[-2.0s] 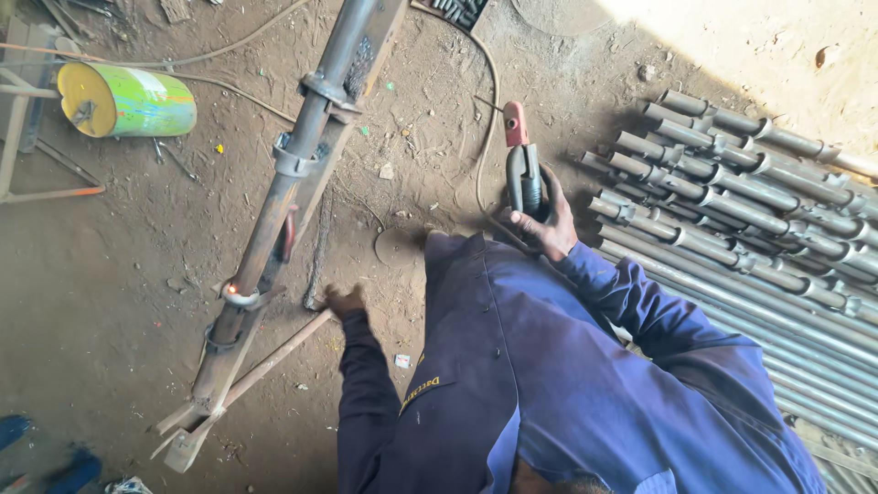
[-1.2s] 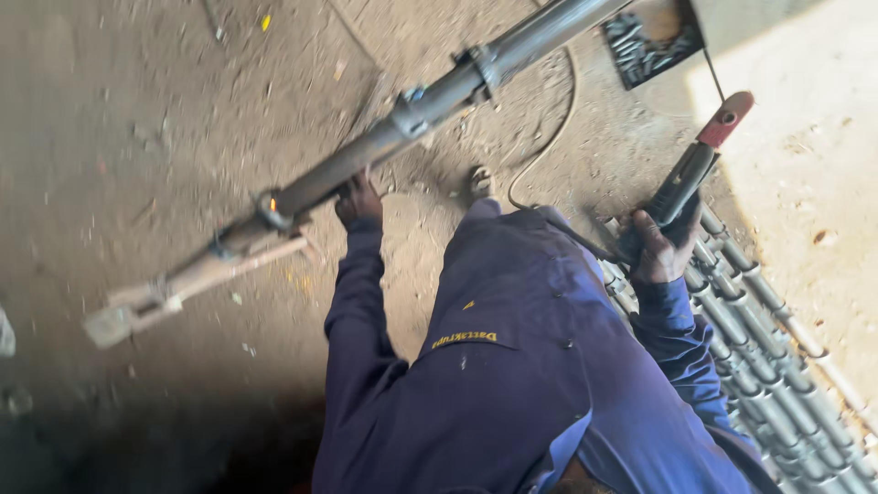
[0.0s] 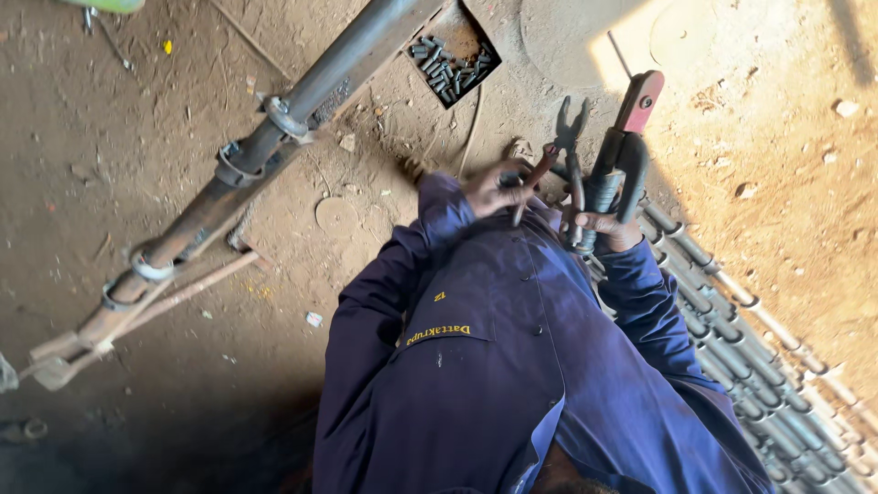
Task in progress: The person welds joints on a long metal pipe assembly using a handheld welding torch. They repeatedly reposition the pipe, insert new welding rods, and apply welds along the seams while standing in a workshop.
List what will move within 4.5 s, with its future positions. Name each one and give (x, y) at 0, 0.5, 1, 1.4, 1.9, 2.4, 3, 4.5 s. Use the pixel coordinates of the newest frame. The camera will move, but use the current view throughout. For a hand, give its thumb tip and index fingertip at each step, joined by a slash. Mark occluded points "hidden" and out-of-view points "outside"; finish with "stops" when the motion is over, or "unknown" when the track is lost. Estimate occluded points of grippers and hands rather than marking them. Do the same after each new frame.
red-tipped welding electrode holder: (617, 154) (614, 135) (603, 132) (585, 130) (564, 131) (562, 135) (561, 137) (553, 130)
red-handled pliers: (561, 151) (563, 148) (551, 141) (532, 141) (512, 147) (506, 153) stops
small steel pin: hidden hidden hidden (446, 68) (480, 83) (484, 97) (485, 89) (477, 92)
left hand: (532, 191)/(532, 183) (462, 81)/(461, 71) (471, 77)/(468, 65) (468, 66)/(459, 61) (493, 98)/(492, 82) (495, 118)/(496, 99) (490, 102)/(495, 90) (476, 101)/(480, 85)
right hand: (576, 220)/(574, 195) (588, 213)/(577, 179) (577, 206)/(571, 170) (558, 204)/(553, 176) (541, 207)/(540, 168) (544, 212)/(534, 176) (549, 212)/(532, 182) (544, 202)/(535, 166)

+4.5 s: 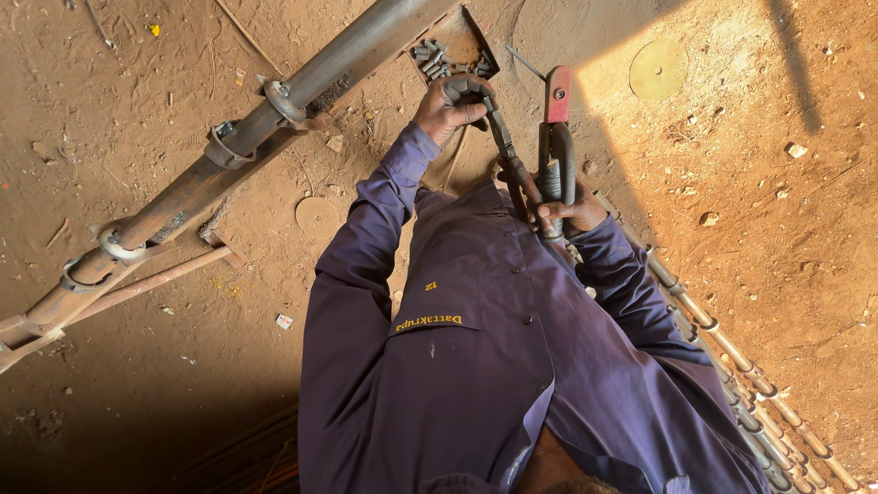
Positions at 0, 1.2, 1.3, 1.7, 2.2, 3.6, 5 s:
red-tipped welding electrode holder: (554, 144) (489, 172) (456, 182) (314, 257) (252, 257) (161, 266) (158, 309)
red-handled pliers: (510, 158) (460, 186) (433, 193) (302, 269) (205, 339) (125, 298) (145, 318)
small steel pin: (487, 102) (438, 134) (408, 138) (260, 233) (158, 323) (84, 262) (127, 278)
dark steel pipe collar: (80, 277) (80, 277) (80, 277) (80, 277) (80, 277) (80, 277) (53, 286)
left hand: (486, 110)/(491, 95) (467, 218)/(452, 172) (464, 256)/(430, 194) (367, 304)/(302, 270) (255, 346)/(207, 350) (169, 338)/(140, 303) (111, 285)/(72, 266)
right hand: (542, 212)/(534, 178) (486, 238)/(482, 209) (452, 243)/(450, 216) (339, 306)/(329, 291) (273, 286)/(276, 276) (174, 309)/(180, 275) (135, 361)/(173, 301)

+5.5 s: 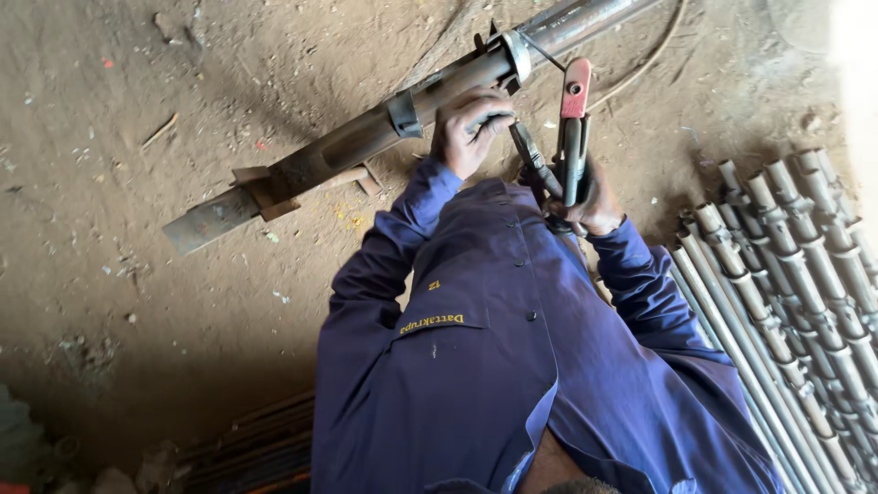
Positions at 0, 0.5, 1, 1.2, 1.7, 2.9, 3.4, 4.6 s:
red-tipped welding electrode holder: (573, 134) (582, 125) (589, 122) (589, 122) (587, 121) (572, 114) (571, 112) (519, 79)
red-handled pliers: (535, 162) (546, 155) (555, 153) (556, 153) (554, 152) (546, 149) (542, 145) (453, 254)
small steel pin: (505, 118) (438, 83) (436, 82) (435, 82) (433, 81) (422, 76) stops
dark steel pipe collar: (403, 115) (395, 117) (391, 117) (389, 119) (385, 118) (384, 108) (385, 103) (408, 106)
left hand: (508, 117)/(504, 109) (431, 96)/(433, 88) (428, 90)/(425, 84) (425, 86)/(419, 81) (425, 82)/(405, 64) (431, 61)/(390, 52) (435, 54)/(402, 55) (477, 252)/(453, 252)
right hand: (551, 211)/(560, 155) (562, 201)/(569, 148) (570, 198)/(576, 146) (571, 197)/(576, 148) (571, 197)/(575, 149) (572, 188)/(562, 139) (570, 186)/(561, 139) (547, 146)/(533, 50)

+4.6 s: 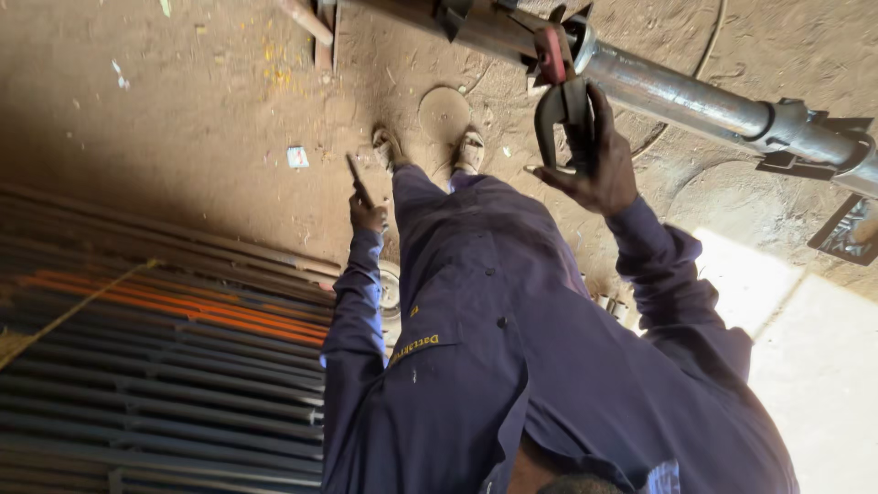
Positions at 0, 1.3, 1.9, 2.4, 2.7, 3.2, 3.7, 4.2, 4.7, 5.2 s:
red-tipped welding electrode holder: (562, 96) (558, 88) (554, 85) (553, 84) (553, 82) (553, 83) (556, 86) (557, 82) stops
red-handled pliers: (361, 189) (377, 227) stops
left hand: (385, 206)/(362, 188) (398, 236)/(372, 221) (401, 237)/(375, 224) (402, 233)/(371, 221) (400, 237)/(372, 224) (397, 238)/(372, 226) (398, 238)/(374, 224) (399, 234)/(377, 221) stops
right hand: (533, 172)/(592, 84) (534, 161)/(589, 68) (532, 159)/(583, 64) (532, 158)/(586, 63) (532, 159)/(580, 65) (531, 161)/(584, 65) (534, 158)/(551, 89) (532, 156)/(558, 71) (532, 154)/(547, 80) (532, 147)/(558, 68)

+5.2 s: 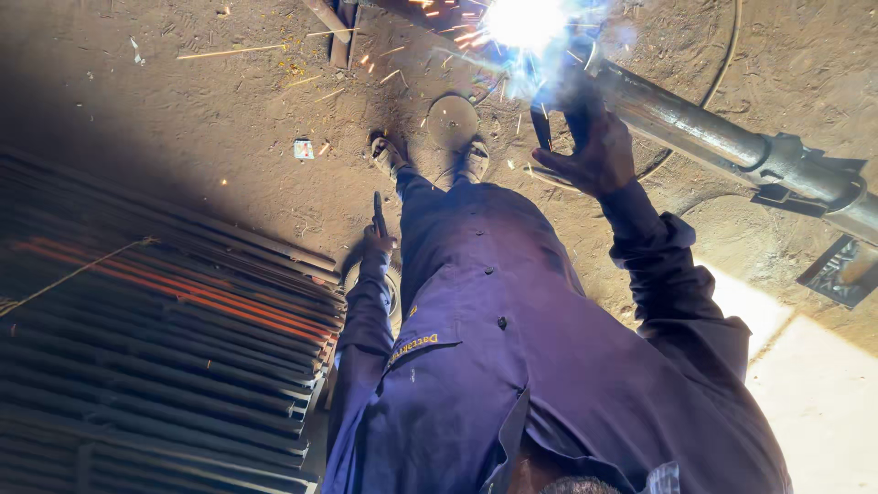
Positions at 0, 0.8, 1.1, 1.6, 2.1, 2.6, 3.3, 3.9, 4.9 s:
red-tipped welding electrode holder: (561, 93) (558, 89) (558, 87) (559, 84) (570, 97) (582, 118) (541, 264) (522, 272) (656, 384)
red-handled pliers: (379, 220) (379, 221) (379, 221) (380, 221) (378, 217) (370, 155) (458, 17) (461, 98) (658, 344)
left hand: (401, 227)/(376, 214) (403, 230)/(381, 218) (402, 229)/(378, 217) (402, 230)/(376, 216) (398, 226)/(375, 208) (386, 185)/(368, 157) (459, 81)/(466, 33) (432, 141)/(452, 117) (622, 327)/(616, 315)
right hand: (537, 155)/(569, 82) (535, 155)/(583, 68) (538, 154)/(587, 68) (538, 150)/(585, 63) (544, 164)/(599, 87) (543, 172)/(606, 119) (511, 283)/(520, 245) (467, 267)/(488, 252) (617, 384)/(621, 357)

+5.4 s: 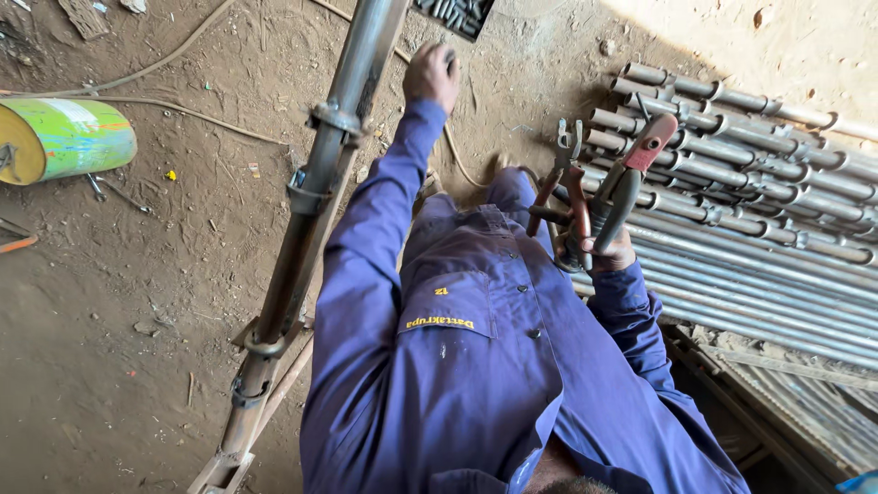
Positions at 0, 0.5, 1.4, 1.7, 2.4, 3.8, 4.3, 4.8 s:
red-tipped welding electrode holder: (624, 185) (641, 90) (581, 80) (579, 79) (515, 133) (330, 365) (303, 399) (284, 413)
red-handled pliers: (565, 172) (584, 106) (536, 116) (539, 118) (485, 159) (264, 438) (240, 416) (240, 415)
small steel pin: hidden hidden (499, 88) (496, 98) (446, 138) (253, 411) (246, 393) (249, 394)
left hand: (454, 52)/(451, 52) (447, 6)/(447, 5) (500, 91)/(496, 83) (500, 105)/(495, 96) (563, 200)/(478, 173) (297, 466)/(241, 456) (273, 443)/(221, 419) (270, 443)/(220, 415)
right hand: (586, 246)/(574, 207) (637, 162)/(613, 130) (624, 138)/(577, 113) (622, 137)/(572, 111) (541, 191)/(522, 174) (361, 391)/(335, 345) (332, 426)/(306, 386) (315, 442)/(289, 399)

